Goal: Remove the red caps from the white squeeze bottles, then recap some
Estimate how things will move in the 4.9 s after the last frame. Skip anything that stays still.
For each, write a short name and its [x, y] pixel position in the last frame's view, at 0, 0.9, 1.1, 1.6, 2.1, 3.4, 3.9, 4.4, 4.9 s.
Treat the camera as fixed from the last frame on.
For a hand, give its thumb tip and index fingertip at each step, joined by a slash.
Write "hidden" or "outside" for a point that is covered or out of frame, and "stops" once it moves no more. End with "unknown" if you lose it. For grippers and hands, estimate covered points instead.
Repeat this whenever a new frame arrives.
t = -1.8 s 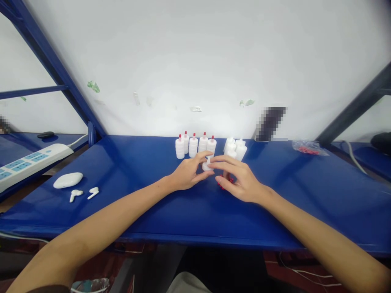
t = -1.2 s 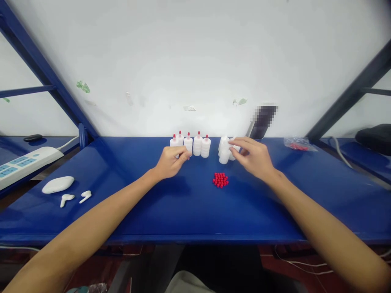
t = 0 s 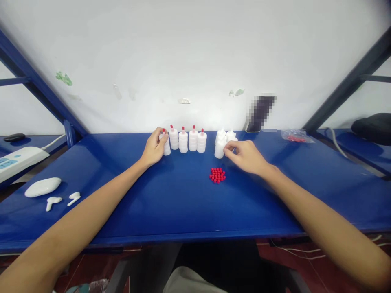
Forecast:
stack of white nozzle lids with red tips: [166, 144] [177, 157] [180, 160] [192, 167] [194, 170] [191, 169] [192, 169] [192, 165] [189, 168]
stack of plain white nozzle lids: [219, 149] [216, 146] [212, 141] stops
white nozzle lid: [221, 142] [218, 140] [213, 135] [213, 135] [213, 135] [213, 135] [213, 135] [213, 135] hidden
white nozzle lid: hidden hidden hidden hidden hidden [195, 169] [195, 169] [199, 163] [216, 150]
small red cap: [164, 130] [182, 152] [186, 155] [201, 167] [205, 168] hidden hidden hidden hidden
left hand: [167, 135]/[168, 137] [188, 161]/[181, 169] [191, 162]/[188, 165] [199, 172]/[195, 166] [206, 180]/[206, 168] [201, 176]/[200, 169] [202, 176]/[199, 168] [202, 171]/[202, 161] [191, 159]/[188, 174]
right hand: [227, 151]/[225, 155] [221, 158]/[215, 158] [221, 158]/[213, 154] [221, 158]/[214, 154] [204, 173]/[206, 173] [224, 166]/[230, 170] [215, 165]/[218, 171] [210, 162]/[212, 167] [222, 150]/[223, 153]

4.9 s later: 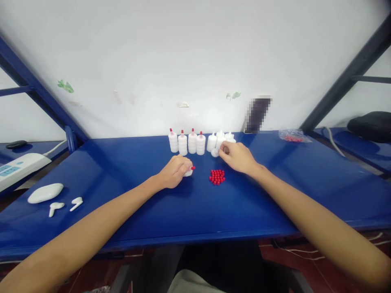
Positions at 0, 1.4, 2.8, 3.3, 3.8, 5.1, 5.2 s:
white nozzle lid: hidden hidden [194, 167] [196, 165] [213, 147] hidden hidden
small red cap: [194, 168] [201, 169] [221, 170] hidden hidden hidden hidden
left hand: [190, 162]/[188, 177] [197, 171]/[198, 173] [197, 168]/[202, 167] [199, 167]/[203, 162] [193, 165]/[195, 168] [197, 167]/[199, 162] [197, 167]/[200, 162]
right hand: [221, 152]/[222, 155] [202, 171]/[206, 176] [225, 164]/[224, 171] [203, 167]/[208, 172] [219, 145]/[220, 148] [201, 163]/[201, 164] [200, 162]/[203, 166]

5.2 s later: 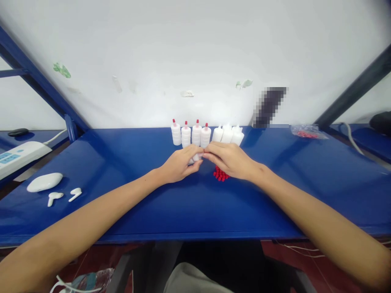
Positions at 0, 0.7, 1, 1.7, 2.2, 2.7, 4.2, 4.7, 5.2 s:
stack of white nozzle lids with red tips: [194, 159] [195, 162] [196, 157] [193, 161] [194, 162] [194, 163] [199, 167] [200, 169] [198, 166]
left hand: [201, 162]/[204, 156] [201, 165]/[201, 164] [199, 164]/[210, 159] [200, 162]/[198, 165] [201, 164]/[200, 165] [200, 165]/[200, 167] [207, 168]/[212, 164] [210, 171]/[211, 171] [208, 168]/[207, 167]
right hand: [205, 156]/[207, 160] [202, 159]/[210, 164] [219, 140]/[228, 153] [209, 168]/[217, 171] [209, 164]/[210, 169] [209, 167]/[208, 172] [215, 156]/[215, 163] [214, 153]/[213, 161] [214, 159]/[212, 163]

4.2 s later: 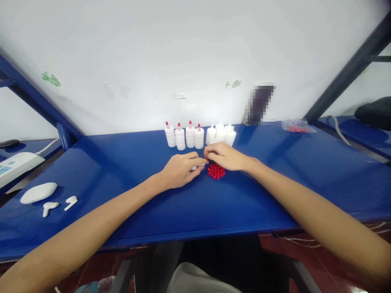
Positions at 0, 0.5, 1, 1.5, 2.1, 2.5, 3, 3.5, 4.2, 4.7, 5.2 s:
stack of white nozzle lids with red tips: [194, 168] [196, 169] [193, 166] [185, 155] [184, 154] [185, 156] [187, 161] [189, 161] [187, 161] [191, 156] [193, 158]
white nozzle lid: hidden hidden hidden hidden [186, 153] [185, 155] [188, 161] [189, 160] [212, 136] [212, 140] [213, 141]
small red cap: hidden hidden [204, 168] [198, 150] [202, 156] [204, 160] [208, 165] hidden hidden hidden hidden
small red cap: hidden hidden hidden hidden hidden hidden hidden hidden [190, 160] [199, 153] hidden
left hand: [202, 168]/[207, 164] [205, 170]/[207, 170] [202, 168]/[202, 167] [198, 154]/[197, 153] [196, 151]/[192, 158] [196, 152]/[194, 158] [199, 159]/[194, 165] [198, 159]/[195, 161] [188, 155]/[188, 168] [198, 156]/[200, 157] [199, 160]/[201, 160]
right hand: [209, 156]/[209, 162] [208, 153]/[208, 161] [209, 159]/[206, 163] [200, 155]/[199, 156] [209, 165]/[210, 166] [207, 165]/[206, 167] [204, 159]/[208, 169] [198, 161]/[201, 165] [219, 136]/[220, 141] [211, 139]/[214, 145] [198, 157]/[206, 160]

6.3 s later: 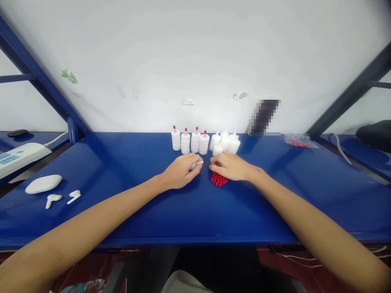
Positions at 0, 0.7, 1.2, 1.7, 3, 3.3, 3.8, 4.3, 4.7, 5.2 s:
stack of white nozzle lids with red tips: [195, 165] [195, 166] [198, 163] [193, 166] [197, 162] [196, 158] [206, 154] [220, 129] [218, 136] hidden
white nozzle lid: hidden [196, 165] [199, 163] [200, 163] [219, 142] stops
left hand: [201, 165]/[201, 168] [201, 166]/[201, 169] [199, 165]/[205, 164] [202, 168]/[204, 152] [202, 165]/[208, 160] [201, 160]/[206, 156] [212, 156]/[216, 156] [229, 129]/[225, 131] [224, 137]/[219, 138] [224, 136]/[221, 129]
right hand: [212, 167]/[219, 172] [213, 170]/[211, 174] [207, 164]/[206, 166] [207, 160]/[210, 164] [223, 140]/[224, 142] [204, 163]/[205, 160] [214, 150]/[218, 158] [237, 160]/[243, 170] [233, 165]/[237, 172] [231, 164]/[238, 174]

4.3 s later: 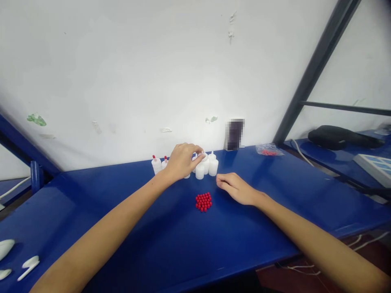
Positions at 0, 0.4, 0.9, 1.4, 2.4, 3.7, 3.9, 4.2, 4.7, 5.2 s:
stack of white nozzle lids with red tips: [184, 171] [184, 171] [184, 171] [184, 171] [184, 171] [174, 205] [177, 203] [180, 203] [178, 200] [173, 196]
white nozzle lid with red tip: hidden hidden hidden hidden [139, 211] [158, 204] [161, 200] [164, 200] [166, 198] [159, 197]
left hand: [205, 155]/[202, 156] [203, 161]/[198, 162] [202, 160]/[199, 154] [202, 159]/[202, 155] [153, 181]/[146, 188] [165, 226]/[158, 205] [169, 216]/[164, 201] [173, 212]/[168, 199] [169, 207]/[168, 200] [164, 185]/[174, 181]
right hand: [218, 182]/[224, 191] [215, 188]/[220, 193] [213, 186]/[221, 195] [212, 187]/[222, 195] [217, 205]/[217, 206] [169, 212]/[171, 200] [172, 208]/[178, 200] [174, 209]/[179, 199] [174, 206]/[181, 199] [169, 206]/[167, 192]

